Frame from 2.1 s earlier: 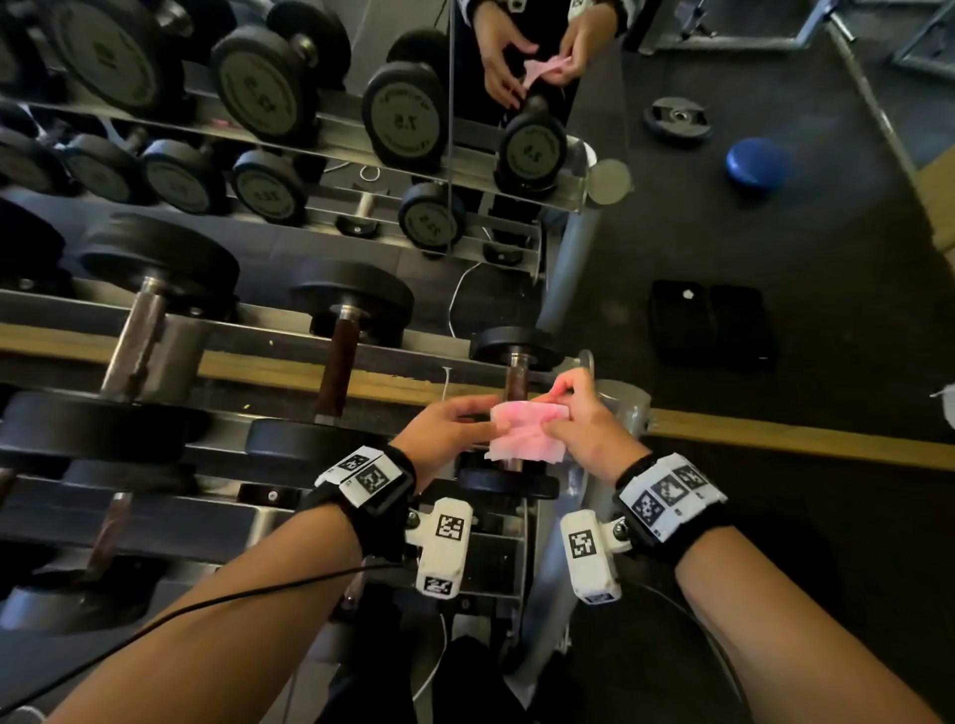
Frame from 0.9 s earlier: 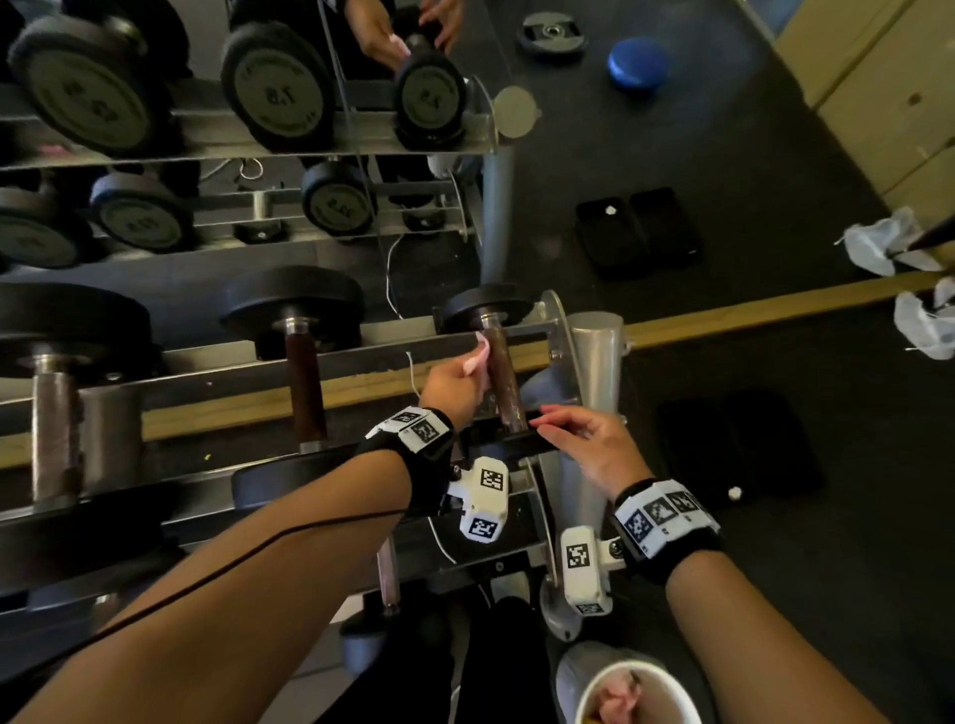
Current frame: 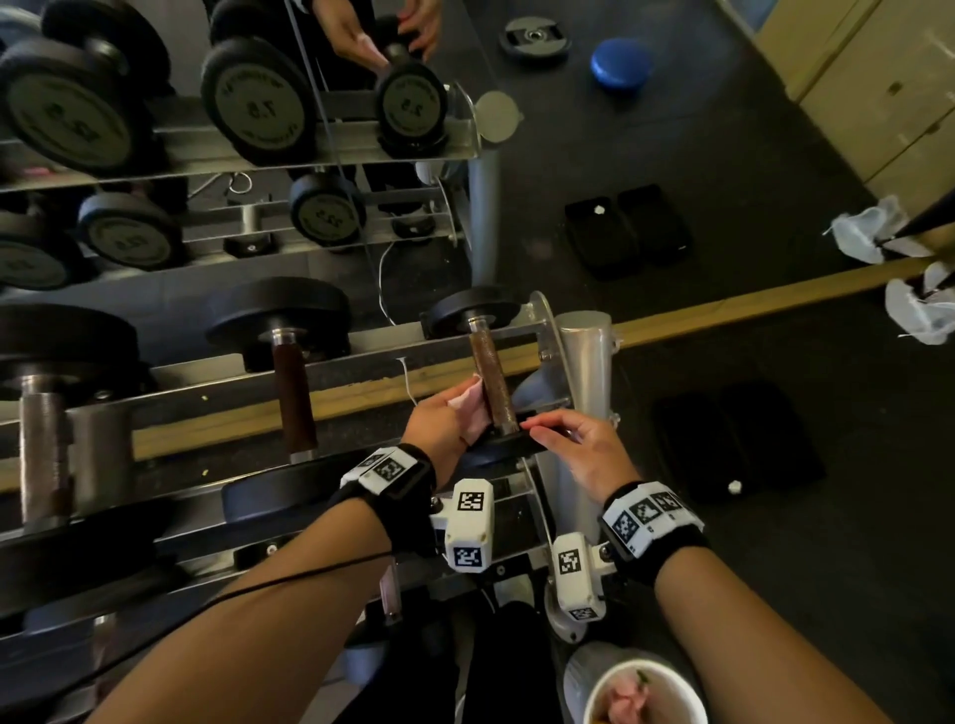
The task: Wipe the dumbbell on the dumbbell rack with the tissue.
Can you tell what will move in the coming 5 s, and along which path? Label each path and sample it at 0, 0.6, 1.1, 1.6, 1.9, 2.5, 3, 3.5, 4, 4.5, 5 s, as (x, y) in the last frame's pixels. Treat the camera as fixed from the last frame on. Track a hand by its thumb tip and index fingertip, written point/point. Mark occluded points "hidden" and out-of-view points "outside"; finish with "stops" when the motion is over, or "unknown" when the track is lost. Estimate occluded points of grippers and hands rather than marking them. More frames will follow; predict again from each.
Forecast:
pink tissue: (472, 400) hidden hidden (467, 398) (478, 416) (472, 412) (471, 388) (460, 368) (457, 380) (477, 375) (449, 362)
left hand: (475, 393)/(490, 380) (477, 379)/(488, 364) (472, 366)/(483, 361) (469, 391)/(464, 376) (479, 408)/(467, 379) (473, 401)/(463, 382) (472, 378)/(476, 361) (460, 356)/(459, 344) (448, 370)/(450, 356) (480, 380)/(485, 367) (445, 354)/(450, 338)

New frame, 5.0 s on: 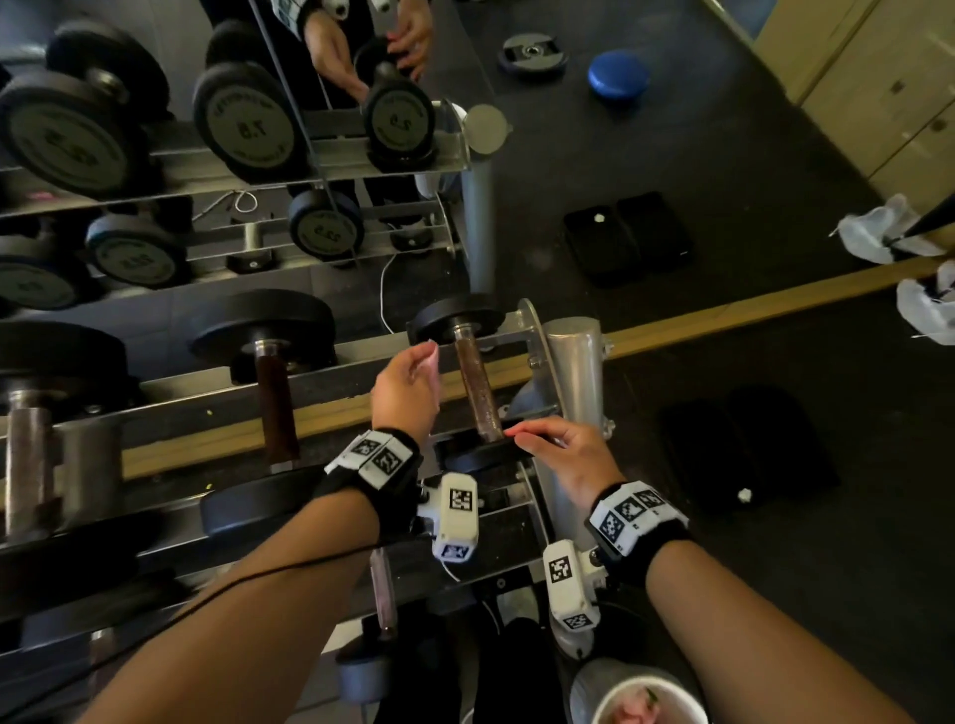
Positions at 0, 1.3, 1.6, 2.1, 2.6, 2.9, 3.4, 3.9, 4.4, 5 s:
pink tissue: (431, 370) (424, 414) (358, 487) outside outside outside outside outside outside outside
left hand: (427, 361)/(432, 345) (401, 401)/(407, 376) (330, 465)/(330, 438) outside outside outside outside outside outside outside
right hand: (514, 441)/(509, 432) (506, 446)/(498, 423) (386, 493)/(392, 484) outside/(283, 691) outside outside outside outside outside outside

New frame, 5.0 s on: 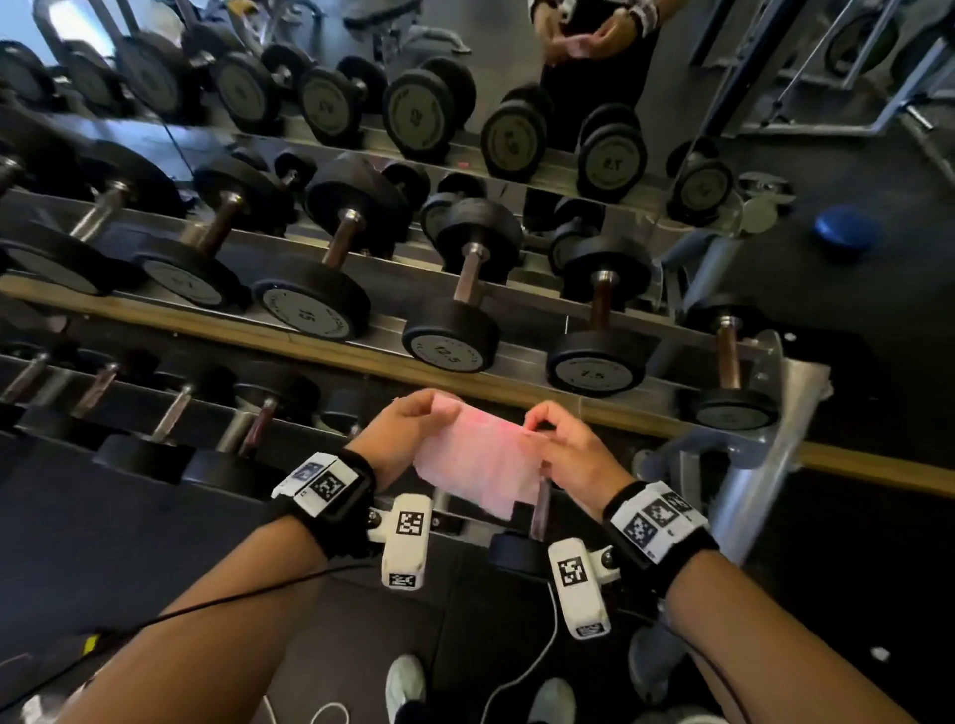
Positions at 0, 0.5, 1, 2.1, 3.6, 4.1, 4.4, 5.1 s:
pink tissue: (480, 455) (529, 500) (556, 538) (558, 524) (525, 492) (528, 512) (533, 491) (528, 535)
left hand: (455, 412)/(464, 412) (520, 499)/(525, 484) (541, 533)/(531, 511) (524, 542)/(527, 541) (521, 548)/(527, 540) (521, 546)/(526, 538) (520, 547)/(526, 538) (518, 555)/(517, 534)
right hand: (519, 437)/(523, 438) (541, 489)/(551, 479) (570, 532)/(570, 527) (556, 518)/(548, 517) (552, 495)/(524, 494) (539, 523)/(524, 524) (557, 502)/(526, 499) (540, 546)/(522, 543)

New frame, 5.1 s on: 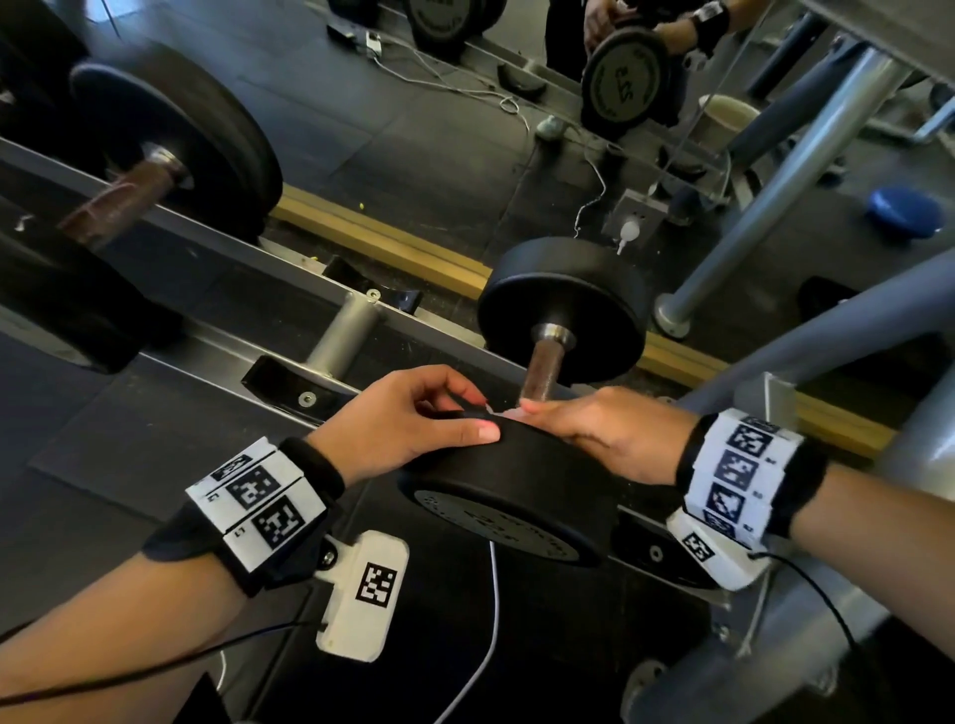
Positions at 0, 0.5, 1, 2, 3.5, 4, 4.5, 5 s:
pink tissue: (515, 413) (601, 411) (580, 413) (581, 392) (577, 401) (546, 342) (162, 138) (105, 152)
left hand: (491, 435)/(489, 406) (495, 429)/(496, 402) (490, 428)/(496, 401) (487, 429)/(496, 406) (492, 420)/(497, 396) (344, 334)/(359, 315) (5, 191)/(1, 148) outside
right hand: (539, 443)/(495, 431) (617, 396)/(624, 393) (576, 391)/(573, 415) (585, 403)/(569, 367) (560, 397)/(543, 389) (560, 327)/(520, 328) (133, 125)/(139, 143) (137, 197)/(92, 192)

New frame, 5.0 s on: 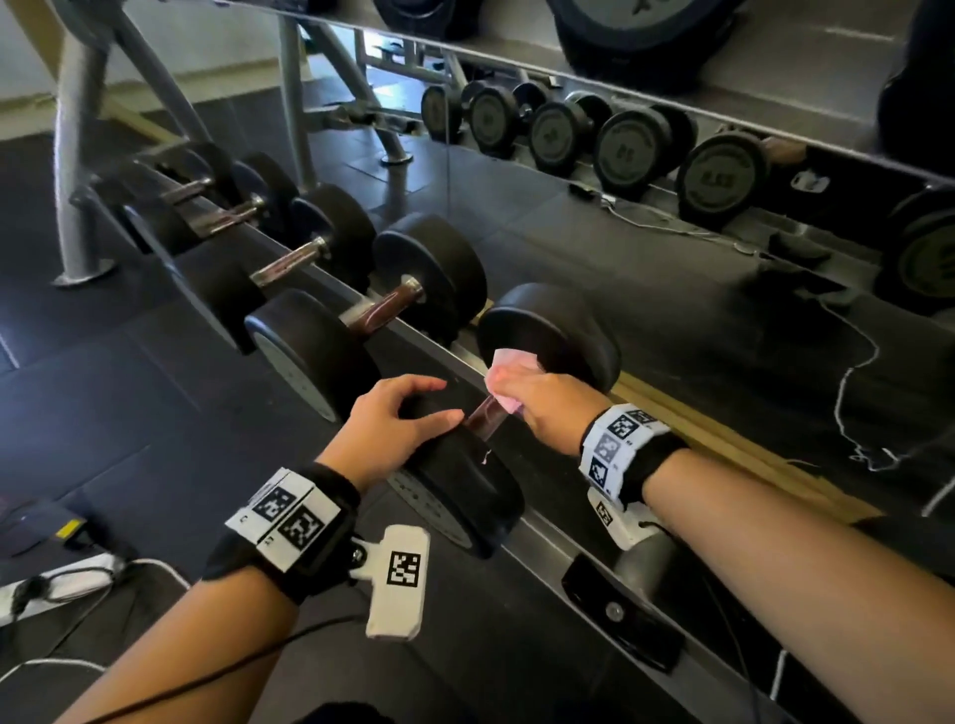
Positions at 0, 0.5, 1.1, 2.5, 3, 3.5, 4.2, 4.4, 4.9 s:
pink tissue: (512, 373) (509, 382) (517, 375) (530, 385) (535, 435) (535, 441) (523, 425) (507, 438) (510, 442)
right hand: (526, 410)/(495, 403) (500, 403)/(494, 405) (538, 403)/(501, 387) (539, 411)/(514, 378) (541, 422)/(523, 429) (548, 438)/(547, 431) (527, 420)/(521, 394) (497, 446)/(481, 441) (504, 434)/(491, 425)

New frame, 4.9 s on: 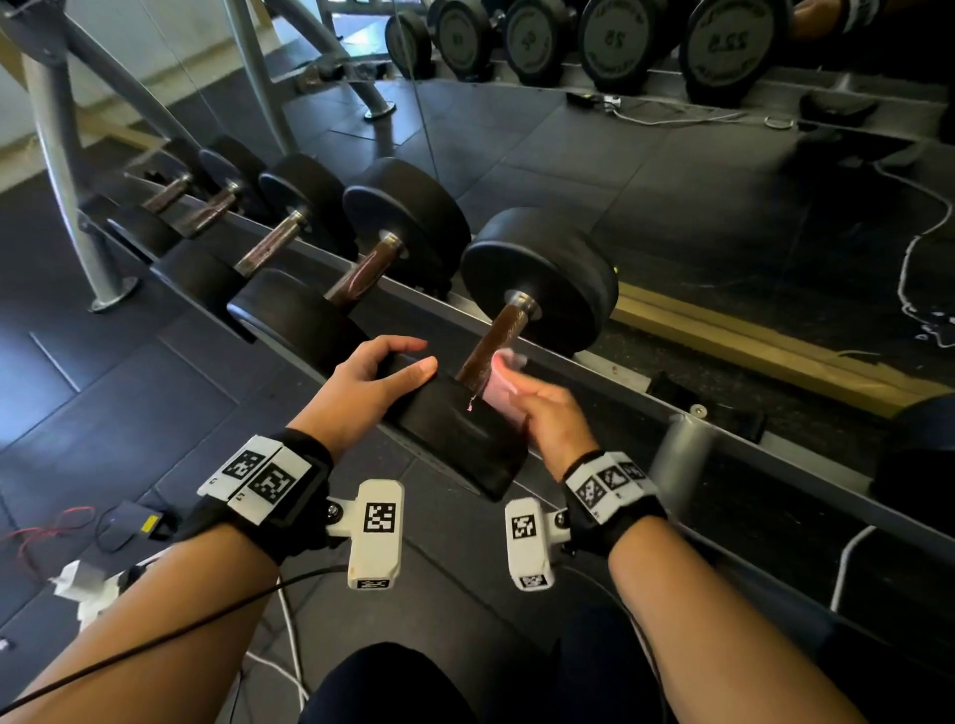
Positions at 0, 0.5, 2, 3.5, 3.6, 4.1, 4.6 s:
pink tissue: (503, 384) (507, 384) (506, 391) (471, 344) (468, 344) (466, 337) (473, 333)
left hand: (430, 364)/(429, 343) (428, 364)/(428, 342) (428, 365)/(426, 343) (425, 365)/(391, 315) (424, 365)/(393, 315) (423, 367)/(387, 310) (425, 366)/(386, 309)
right hand: (494, 376)/(482, 369) (508, 383)/(492, 362) (499, 381)/(483, 382) (468, 345)/(449, 344) (465, 342)/(454, 360) (464, 344)/(458, 361) (474, 345)/(466, 356)

